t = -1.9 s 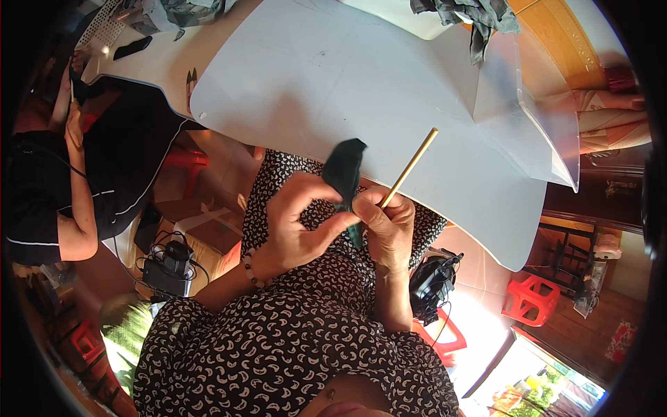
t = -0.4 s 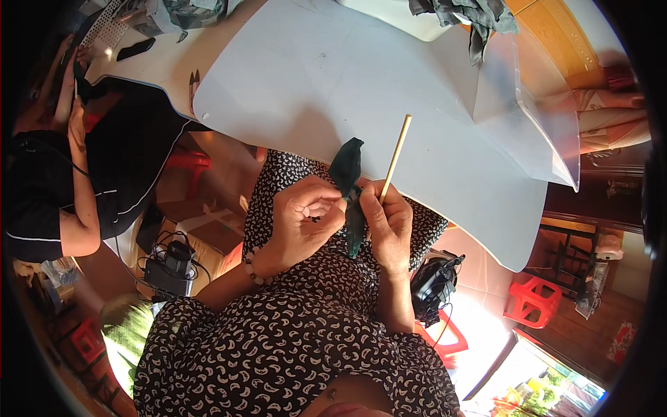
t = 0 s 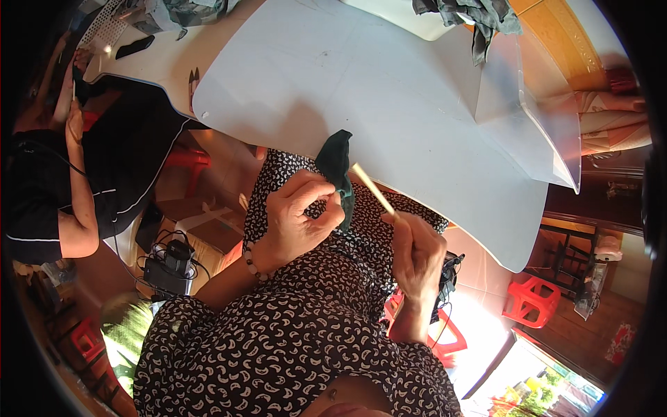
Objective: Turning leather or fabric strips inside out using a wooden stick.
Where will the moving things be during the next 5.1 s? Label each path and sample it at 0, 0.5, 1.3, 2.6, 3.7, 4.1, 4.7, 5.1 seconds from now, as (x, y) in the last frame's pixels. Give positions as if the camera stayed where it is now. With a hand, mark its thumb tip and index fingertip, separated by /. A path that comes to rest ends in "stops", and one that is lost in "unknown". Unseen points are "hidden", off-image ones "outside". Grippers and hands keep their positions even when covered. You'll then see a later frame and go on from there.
wooden stick: (388, 206) (386, 231) hidden hidden hidden hidden hidden hidden
dark green velvet strip: (339, 177) (336, 181) (354, 202) (341, 202) (343, 211) (348, 217) (356, 215) (353, 196)
left hand: (335, 197)/(334, 188) (338, 201)/(337, 194) (346, 189)/(359, 169) (329, 203)/(321, 179) (324, 193)/(325, 179) (325, 202)/(330, 191) (340, 200)/(340, 188) (359, 210)/(340, 149)
right hand: (400, 219)/(393, 214) (395, 238)/(396, 228) (370, 224)/(374, 211) (359, 225)/(360, 223) (354, 231)/(358, 230) (358, 232)/(356, 230) (363, 229)/(362, 228) (360, 224)/(361, 226)

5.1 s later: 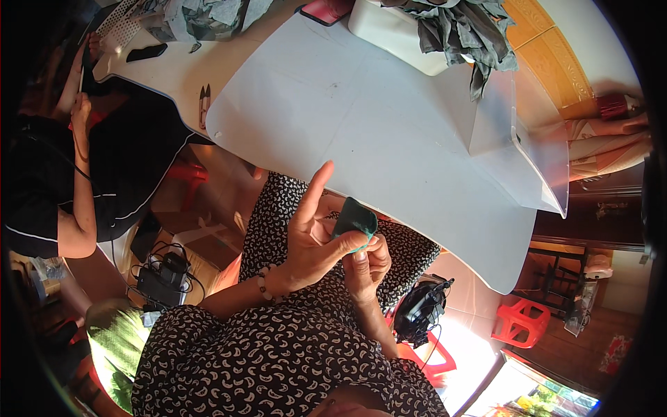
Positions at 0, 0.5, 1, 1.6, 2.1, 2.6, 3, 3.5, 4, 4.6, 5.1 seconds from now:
dark green velvet strip: (355, 222) (350, 236) (352, 227) (349, 239) (350, 235) (341, 232) (342, 238) (346, 251) (342, 241) (345, 244) (347, 255)
left hand: (363, 235)/(346, 179) (351, 237)/(343, 223) (347, 241)/(346, 197) (347, 238)/(350, 227) (352, 237)/(343, 237) (346, 237)/(333, 232) (354, 244)/(336, 234) (356, 246)/(347, 234) (358, 258)/(355, 228) (349, 247)/(360, 227) (341, 250)/(361, 241)
right hand: (360, 248)/(360, 250) (353, 253)/(352, 252) (359, 247)/(357, 248) (355, 252)/(351, 241) (356, 248)/(355, 248) (357, 247)/(364, 248) (362, 243)/(375, 248) (361, 250)/(368, 249) (357, 250)/(367, 248) (351, 252)/(359, 250) (352, 257)/(359, 253)

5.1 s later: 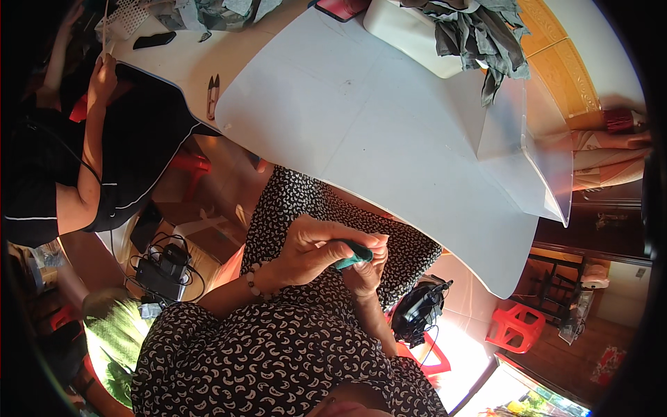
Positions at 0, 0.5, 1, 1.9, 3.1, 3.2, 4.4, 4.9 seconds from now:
dark green velvet strip: (354, 253) (348, 252) (348, 252) (366, 221) (365, 231) (368, 235) (353, 223) (359, 224)
left hand: (350, 249)/(369, 240) (345, 248)/(357, 236) (342, 234)/(348, 232) (365, 228)/(373, 208) (372, 228)/(372, 217) (373, 234)/(379, 220) (359, 224)/(363, 183) (372, 229)/(363, 220)
right hand: (358, 256)/(365, 252) (355, 259)/(362, 253) (354, 258)/(356, 255) (365, 243)/(368, 245) (368, 239)/(370, 240) (369, 241)/(369, 242) (383, 217)/(384, 229) (374, 236)/(377, 213)

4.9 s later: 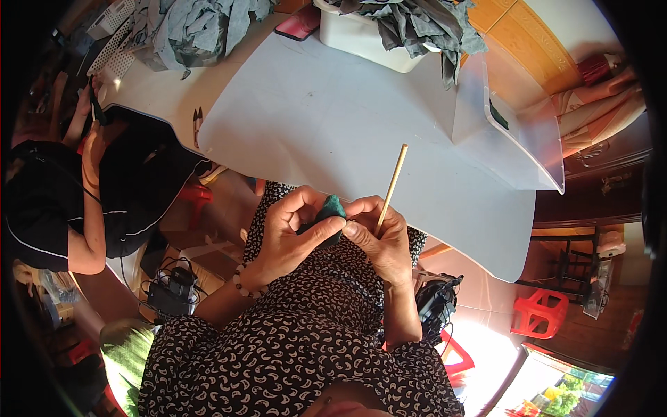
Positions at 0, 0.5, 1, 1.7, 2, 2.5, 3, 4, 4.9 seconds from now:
wooden stick: (390, 195) (407, 207) (404, 226) (457, 190) (554, 144) (562, 100) (546, 121) (560, 161) (557, 158)
dark green velvet strip: (328, 219) (327, 225) (339, 231) (387, 215) (468, 169) (521, 97) (484, 114) (482, 118) (482, 111)
left hand: (340, 222)/(332, 214) (338, 226)/(334, 213) (330, 233)/(336, 224) (388, 235)/(393, 235) (417, 202)/(421, 200) (513, 84)/(499, 75) (469, 102)/(470, 95) (484, 116)/(485, 118) (484, 110)/(481, 105)
right hand: (345, 228)/(347, 207) (346, 229)/(354, 223) (347, 234)/(353, 222) (419, 181)/(424, 183) (524, 138)/(527, 141) (551, 112)/(555, 112) (543, 129)/(546, 134) (556, 160)/(556, 165) (554, 158)/(553, 163)

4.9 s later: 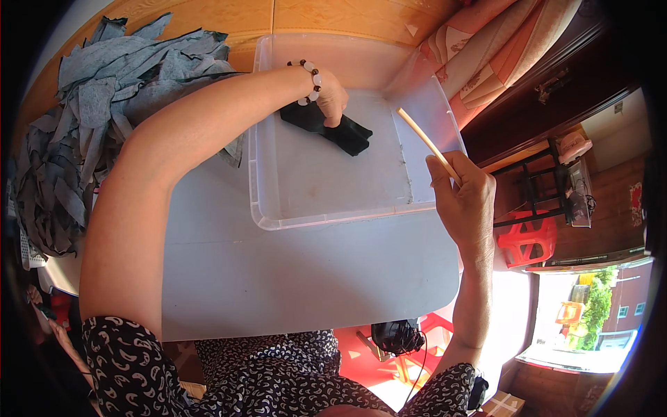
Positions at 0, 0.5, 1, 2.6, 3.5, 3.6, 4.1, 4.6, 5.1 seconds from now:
wooden stick: (442, 158) (434, 153) (433, 149) (433, 142) (407, 116) (378, 211) (301, 268) (294, 264) (294, 264)
dark green velvet strip: (326, 125) (324, 116) (324, 115) (323, 103) (323, 106) (317, 104) (326, 102) (362, 79) (402, 101)
dark green velvet strip: (324, 129) (322, 119) (324, 118) (322, 106) (320, 108) (314, 106) (325, 106) (357, 82) (381, 106)
dark green velvet strip: (324, 131) (323, 121) (324, 120) (322, 108) (317, 115) stops
left hand: (325, 126)/(325, 115) (326, 123)/(333, 100) (313, 123)/(324, 97) (307, 116)/(289, 94) (320, 110)/(318, 91) (311, 108)/(311, 92) (329, 107)/(323, 90) (389, 84)/(379, 73) (417, 72)/(409, 89)
right hand: (435, 163)/(438, 168) (431, 160)/(436, 165) (429, 157)/(433, 164) (439, 159)/(443, 160) (416, 129)/(418, 138) (397, 220)/(400, 219) (300, 277)/(297, 260) (430, 81)/(410, 105) (444, 65)/(442, 70)

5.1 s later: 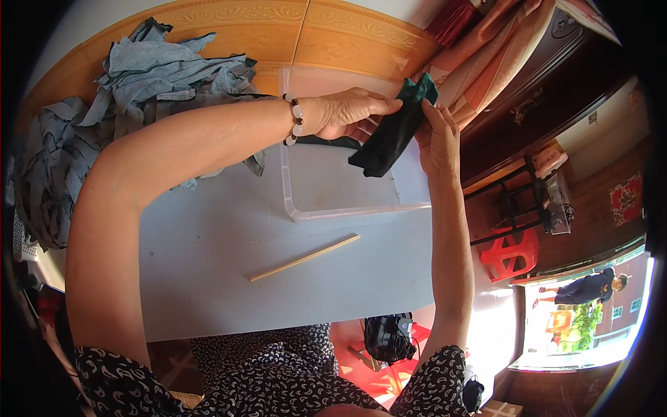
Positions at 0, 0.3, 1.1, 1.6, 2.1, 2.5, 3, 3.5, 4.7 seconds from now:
dark green velvet strip: (394, 127) (446, 120) (341, 200) (341, 216) (370, 205) (343, 212) (327, 261) (339, 277) (329, 308)
dark green velvet strip: (384, 129) (376, 124) (363, 174) (352, 215) (373, 209) (346, 215) (337, 266) (341, 282) (340, 281)
left hand: (407, 105)/(399, 117) (391, 97)/(393, 108) (387, 108)/(393, 166) (395, 127)/(385, 185) (387, 181)/(387, 183) (352, 193)/(358, 173) (340, 234)/(358, 209) (348, 286)/(351, 276) (313, 299)/(342, 273)
right hand: (426, 99)/(425, 103) (484, 107)/(478, 105) (339, 187)/(340, 179) (315, 222)/(315, 203) (456, 226)/(432, 216) (382, 312)/(388, 258) (356, 295)/(349, 265) (395, 252)/(385, 242) (347, 308)/(350, 290)

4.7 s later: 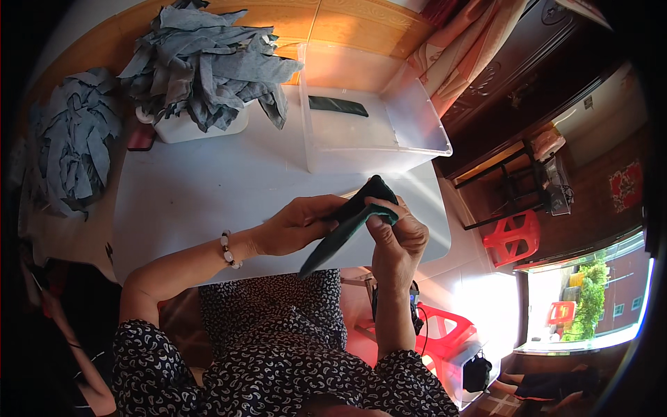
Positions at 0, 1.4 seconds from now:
dark green velvet strip: (347, 231) (215, 227)
dark green velvet strip: (356, 203) (226, 230)
left hand: (331, 229)/(356, 204) (204, 189)/(203, 176)
right hand: (365, 221)/(367, 203) (273, 200)/(269, 185)

